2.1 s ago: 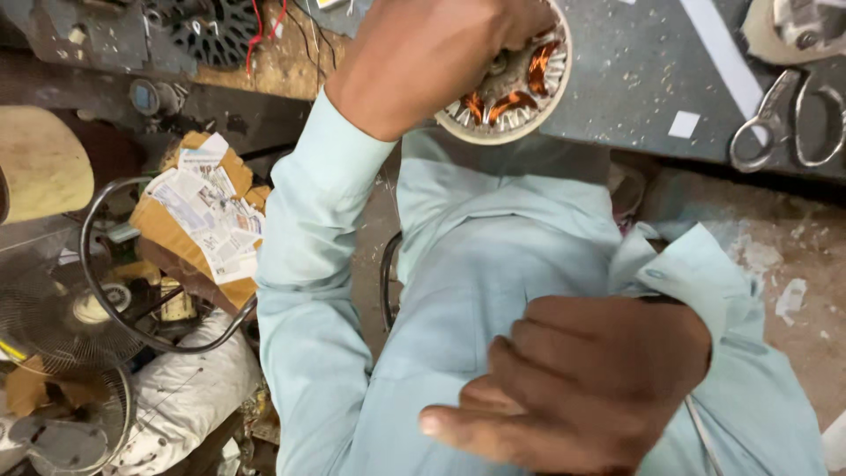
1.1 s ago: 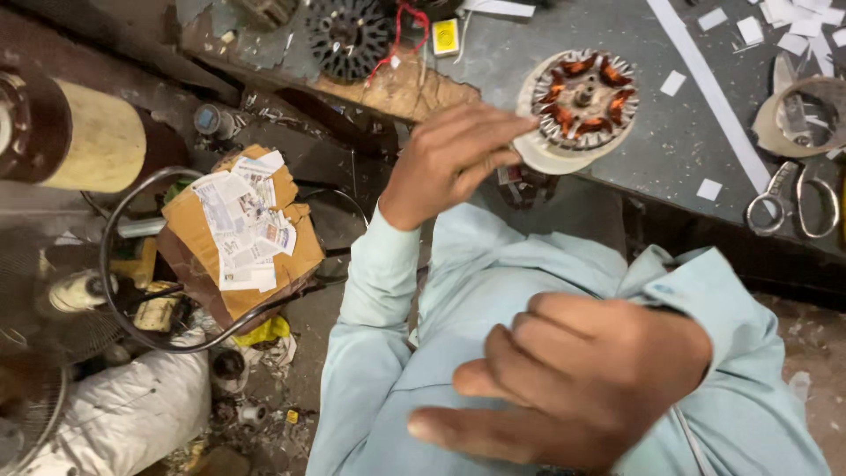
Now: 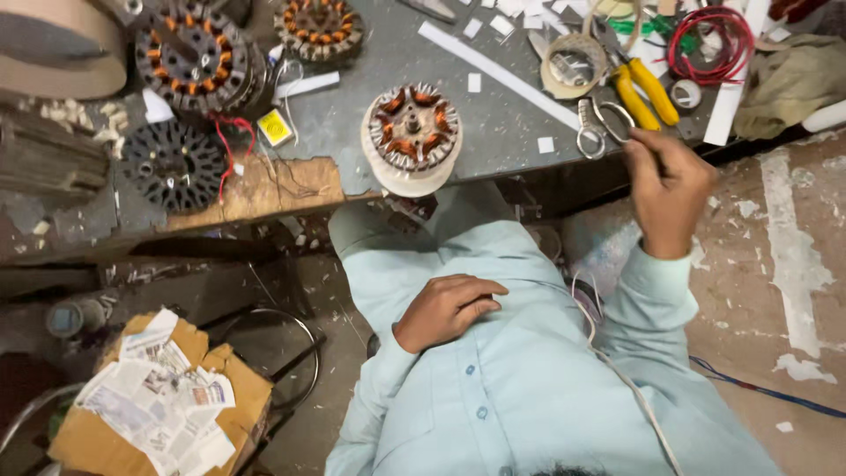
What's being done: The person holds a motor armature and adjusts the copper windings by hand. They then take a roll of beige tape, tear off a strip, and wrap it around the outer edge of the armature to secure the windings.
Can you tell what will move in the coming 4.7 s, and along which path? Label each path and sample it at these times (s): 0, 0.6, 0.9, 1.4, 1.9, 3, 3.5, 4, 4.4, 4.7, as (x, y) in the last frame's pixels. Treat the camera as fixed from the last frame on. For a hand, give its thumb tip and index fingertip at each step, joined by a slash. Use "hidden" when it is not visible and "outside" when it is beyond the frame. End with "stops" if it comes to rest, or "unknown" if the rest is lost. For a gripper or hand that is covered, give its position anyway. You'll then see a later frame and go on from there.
roll of beige masking tape: (575, 65) (550, 129) (509, 189) (457, 207) (349, 270) (281, 179) (268, 177) (263, 264) (261, 299) (247, 304)
metal-framed chair with cardboard and newspaper seat: (152, 403) (152, 403) (152, 403) (152, 403) (152, 403) (180, 436) (190, 431) (215, 432) (128, 456) (128, 456)
left hand: (491, 301)/(494, 287) (493, 288)/(484, 280) (510, 244)/(496, 211) (465, 244)/(436, 213) (353, 324)/(341, 316) outside outside (254, 444)/(259, 443) (269, 330)/(230, 332) (283, 317)/(231, 321)
right hand: (636, 143)/(638, 134) (556, 161)/(559, 153) (521, 235)/(524, 223) (477, 241)/(477, 233) (385, 278)/(381, 271) (309, 202)/(306, 199) (297, 197)/(295, 194) (298, 269)/(293, 264) (302, 306)/(298, 296) (305, 314)/(298, 303)

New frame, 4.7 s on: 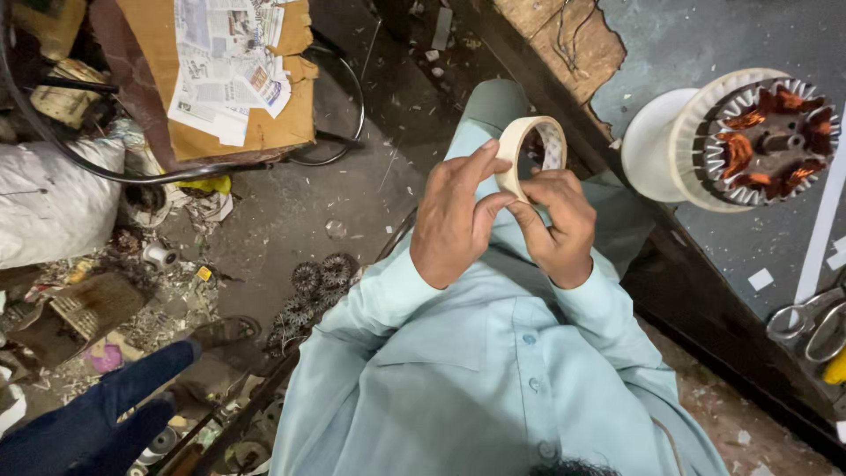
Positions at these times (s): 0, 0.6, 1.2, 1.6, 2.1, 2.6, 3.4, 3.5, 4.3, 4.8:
roll of beige masking tape: (531, 159) (539, 158) (536, 171) (535, 160) (535, 149) (513, 158) (478, 197) (471, 194) outside outside
metal-framed chair with cardboard and newspaper seat: (198, 77) (198, 77) (198, 77) (198, 77) (198, 77) (198, 77) (198, 77) (29, 19) outside outside
left hand: (506, 194)/(492, 140) (501, 197)/(496, 164) (504, 194)/(506, 174) (498, 197)/(498, 168) (498, 168)/(499, 135) (494, 177)/(499, 138) (306, 191)/(306, 187) (188, 163)/(189, 162) (184, 143)/(177, 140) outside/(153, 20)
right hand: (506, 202)/(520, 189) (506, 207)/(523, 190) (505, 219)/(517, 201) (518, 200)/(525, 186) (511, 188)/(517, 171) (508, 174)/(512, 160) (477, 176)/(475, 182) (469, 170)/(467, 173) outside outside

